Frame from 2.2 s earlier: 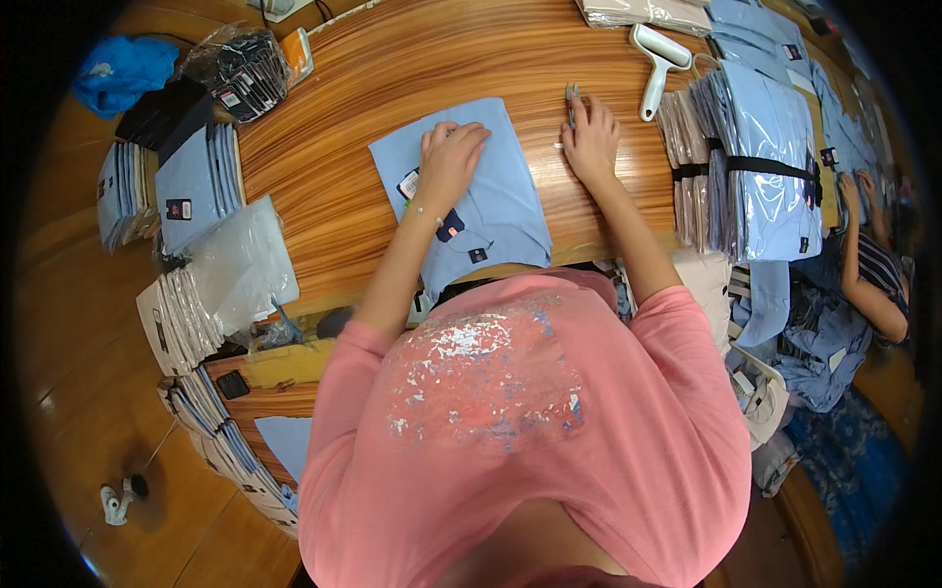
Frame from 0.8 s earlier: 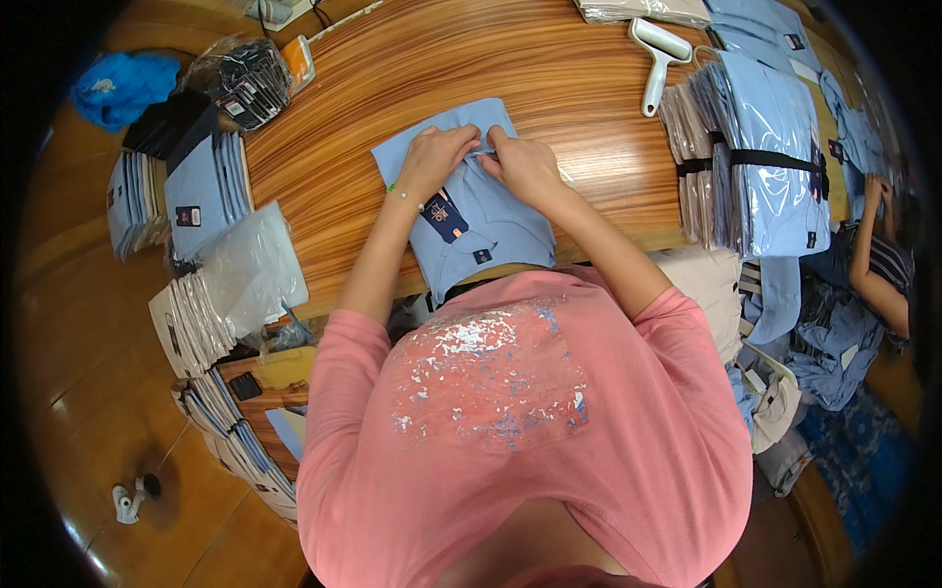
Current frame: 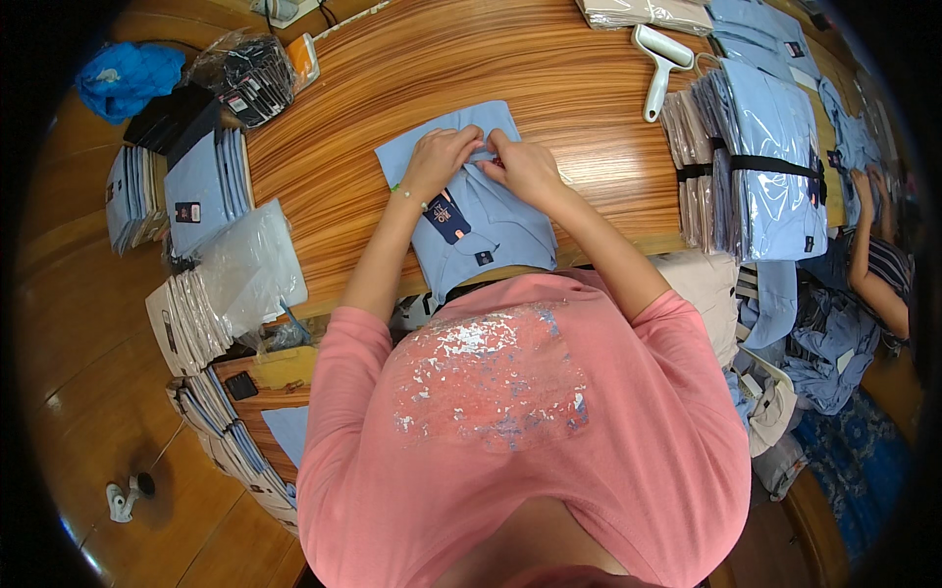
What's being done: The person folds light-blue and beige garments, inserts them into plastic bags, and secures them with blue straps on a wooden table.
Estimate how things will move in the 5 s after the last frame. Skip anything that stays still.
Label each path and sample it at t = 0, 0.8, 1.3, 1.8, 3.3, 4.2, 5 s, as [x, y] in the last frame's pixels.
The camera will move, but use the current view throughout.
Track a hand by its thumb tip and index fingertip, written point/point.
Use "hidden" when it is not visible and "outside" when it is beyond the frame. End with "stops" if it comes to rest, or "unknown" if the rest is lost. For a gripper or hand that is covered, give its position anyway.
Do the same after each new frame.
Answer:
folded light-blue shirt: [475, 196] [470, 193] [470, 193] [467, 192] [452, 191] stops
navy hang tag: [445, 216] [445, 216] [460, 190] [486, 182] [483, 192] stops
left hand: [481, 143]/[475, 141] [424, 251]/[425, 239] [453, 219]/[440, 202] [491, 272]/[485, 259] [274, 302]/[280, 302] [256, 264]/[224, 281] [268, 256]/[247, 249]
right hand: [481, 163]/[495, 146] [554, 127]/[559, 114] [471, 203]/[474, 187] [499, 197]/[505, 163] [383, 245]/[370, 230] [244, 259]/[252, 246] [209, 221]/[217, 217]

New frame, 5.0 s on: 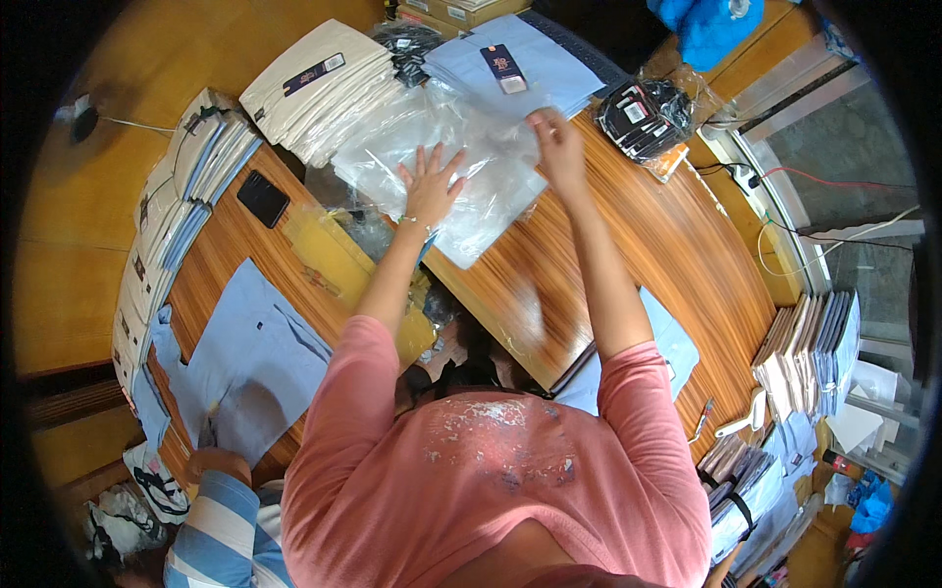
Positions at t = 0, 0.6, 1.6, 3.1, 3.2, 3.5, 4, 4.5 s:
folded light-blue shirt: [658, 353] [658, 353] [658, 353] [658, 353] [658, 353] [658, 353] [641, 379] [669, 352]
clear plastic bag: [449, 154] [631, 114] [704, 269] [694, 297] [684, 305] [652, 332] [626, 358] [651, 340]
navy hang tag: [648, 390] [648, 390] [648, 390] [648, 390] [648, 390] [648, 390] [648, 390] [679, 358]
left hand: [463, 181]/[462, 151] [530, 150]/[503, 86] [652, 255]/[652, 256] [628, 310]/[632, 287] [617, 318]/[622, 294] [584, 356]/[593, 339] [554, 376]/[551, 370] [585, 351]/[582, 342]
right hand: [532, 117]/[531, 123] [716, 132]/[702, 128] [704, 334]/[705, 322] [678, 372]/[679, 376] [672, 378]/[674, 382] [643, 408]/[643, 406] [614, 439]/[613, 442] [644, 404]/[639, 410]

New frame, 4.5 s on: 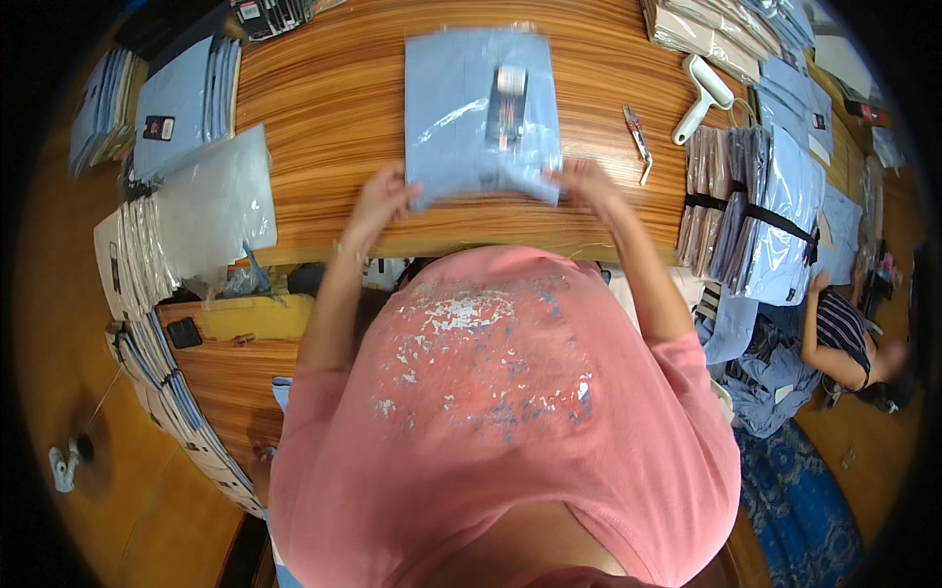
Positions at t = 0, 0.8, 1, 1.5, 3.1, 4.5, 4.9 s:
folded light-blue shirt: [481, 115] [447, 38] [487, 60] [503, 66] [494, 64] stops
clear plastic bag: [481, 115] [447, 41] [485, 65] [501, 79] [490, 79] stops
left hand: [421, 191]/[419, 183] [434, 93]/[409, 73] [457, 94]/[464, 92] [477, 169]/[485, 151] [516, 151]/[541, 127] stops
right hand: [544, 176]/[549, 185] [527, 118]/[526, 85] [512, 116]/[526, 96] [507, 156]/[499, 143] [457, 207]/[455, 201] [509, 199]/[507, 193] [508, 211]/[505, 199]

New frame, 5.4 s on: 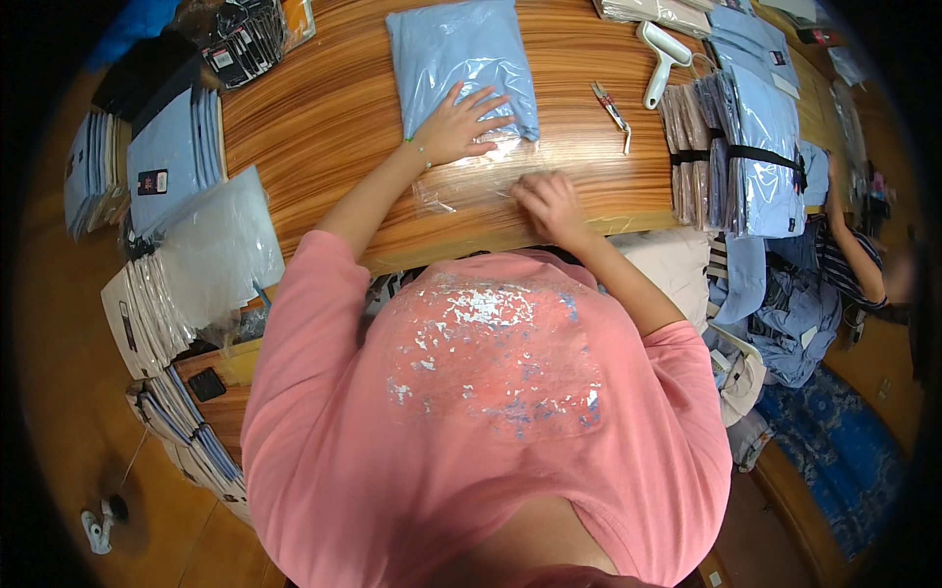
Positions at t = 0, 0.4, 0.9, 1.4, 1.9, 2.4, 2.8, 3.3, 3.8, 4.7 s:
clear plastic bag: [465, 88] [472, 91] [473, 98] [475, 99] [469, 97] [469, 96] [463, 81] [465, 74] stops
left hand: [495, 147]/[515, 118] [525, 152]/[552, 140] [525, 163]/[549, 150] [486, 185]/[504, 169] [412, 178]/[413, 168] [426, 178]/[425, 168] [399, 117]/[403, 124] [398, 94]/[403, 97] [403, 88]/[406, 94] [411, 99]/[410, 84]
right hand: [527, 202]/[519, 189] [545, 191]/[541, 184] [550, 209]/[542, 194] [562, 153]/[552, 137] [553, 157]/[547, 149] [542, 163]/[541, 153] [534, 93]/[536, 100] [532, 89]/[532, 94] [528, 85]/[526, 86] [528, 83]/[530, 76]

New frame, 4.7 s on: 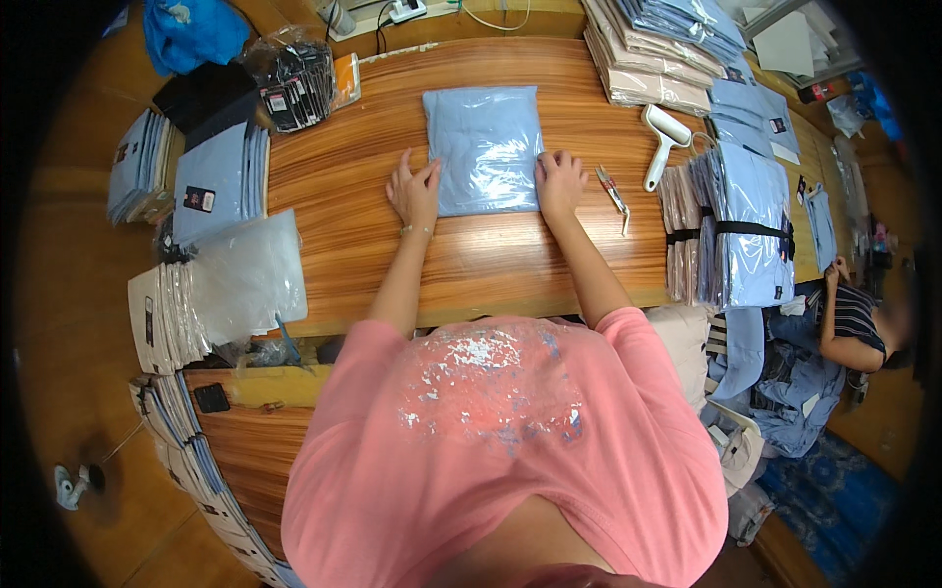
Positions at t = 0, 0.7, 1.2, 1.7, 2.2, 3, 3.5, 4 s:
folded light-blue shirt: [484, 150] [488, 153] [490, 112] [485, 162] [486, 158] [490, 192] [497, 243] [494, 239]
clear plastic bag: [484, 150] [488, 153] [490, 112] [485, 162] [486, 158] [490, 192] [497, 243] [494, 239]
navy hang tag: hidden hidden [472, 138] hidden hidden [475, 192] [480, 254] [475, 239]
left hand: [437, 173]/[438, 159] [445, 212]/[432, 178] [418, 83]/[403, 71] [473, 114]/[464, 101] [474, 118]/[466, 101] [469, 160]/[452, 138] [491, 225]/[455, 186] [468, 201]/[444, 170]
right hand: [540, 166]/[543, 160] [542, 205]/[550, 174] [550, 74]/[555, 57] [480, 116]/[481, 98] [479, 118]/[481, 102] [487, 155]/[492, 126] [492, 215]/[496, 177] [511, 183]/[519, 148]

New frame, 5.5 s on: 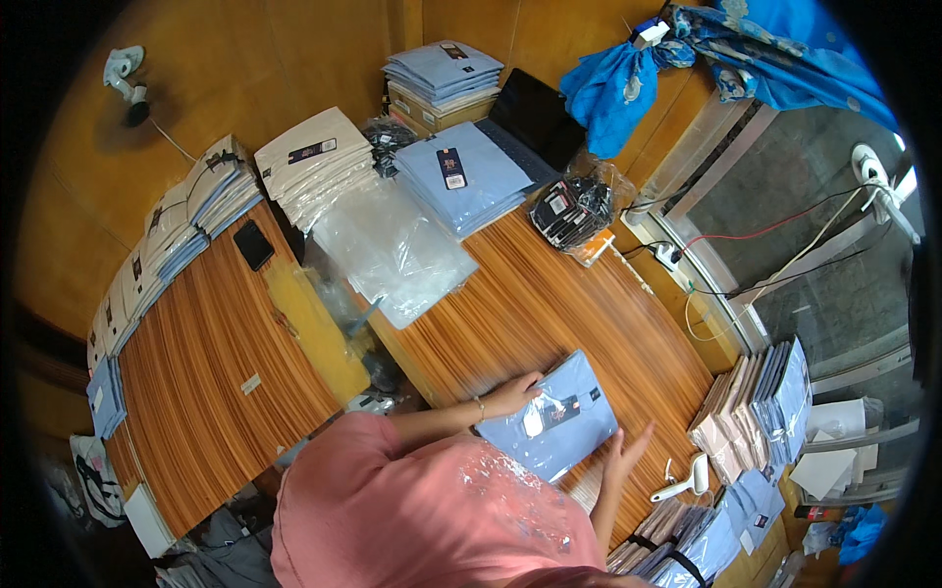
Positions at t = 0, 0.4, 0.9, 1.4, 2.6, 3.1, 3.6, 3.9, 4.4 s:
folded light-blue shirt: [551, 416] [514, 350] [541, 394] [526, 410] [530, 425] stops
clear plastic bag: [551, 416] [514, 350] [541, 394] [526, 410] [530, 425] stops
blue fabric strap: [368, 312] [368, 312] [368, 312] [368, 312] [368, 312] [448, 356] [559, 410] [592, 372] [588, 391]
navy hang tag: [552, 416] [511, 341] [544, 380] [528, 397] [524, 417] stops
left hand: [540, 391]/[541, 380] [495, 325]/[498, 311] [507, 376]/[523, 366] [513, 413]/[536, 390] [508, 399]/[518, 373] [414, 334]/[412, 335] [476, 386]/[469, 390] [527, 311]/[516, 317] [537, 348]/[530, 352]
right hand: [622, 432]/[653, 425] [559, 401]/[583, 389] [532, 394]/[557, 377] [530, 415]/[556, 401] [555, 413]/[582, 395] [514, 388]/[527, 357] [646, 438]/[650, 428] [653, 433]/[654, 436] [592, 406]/[602, 399]

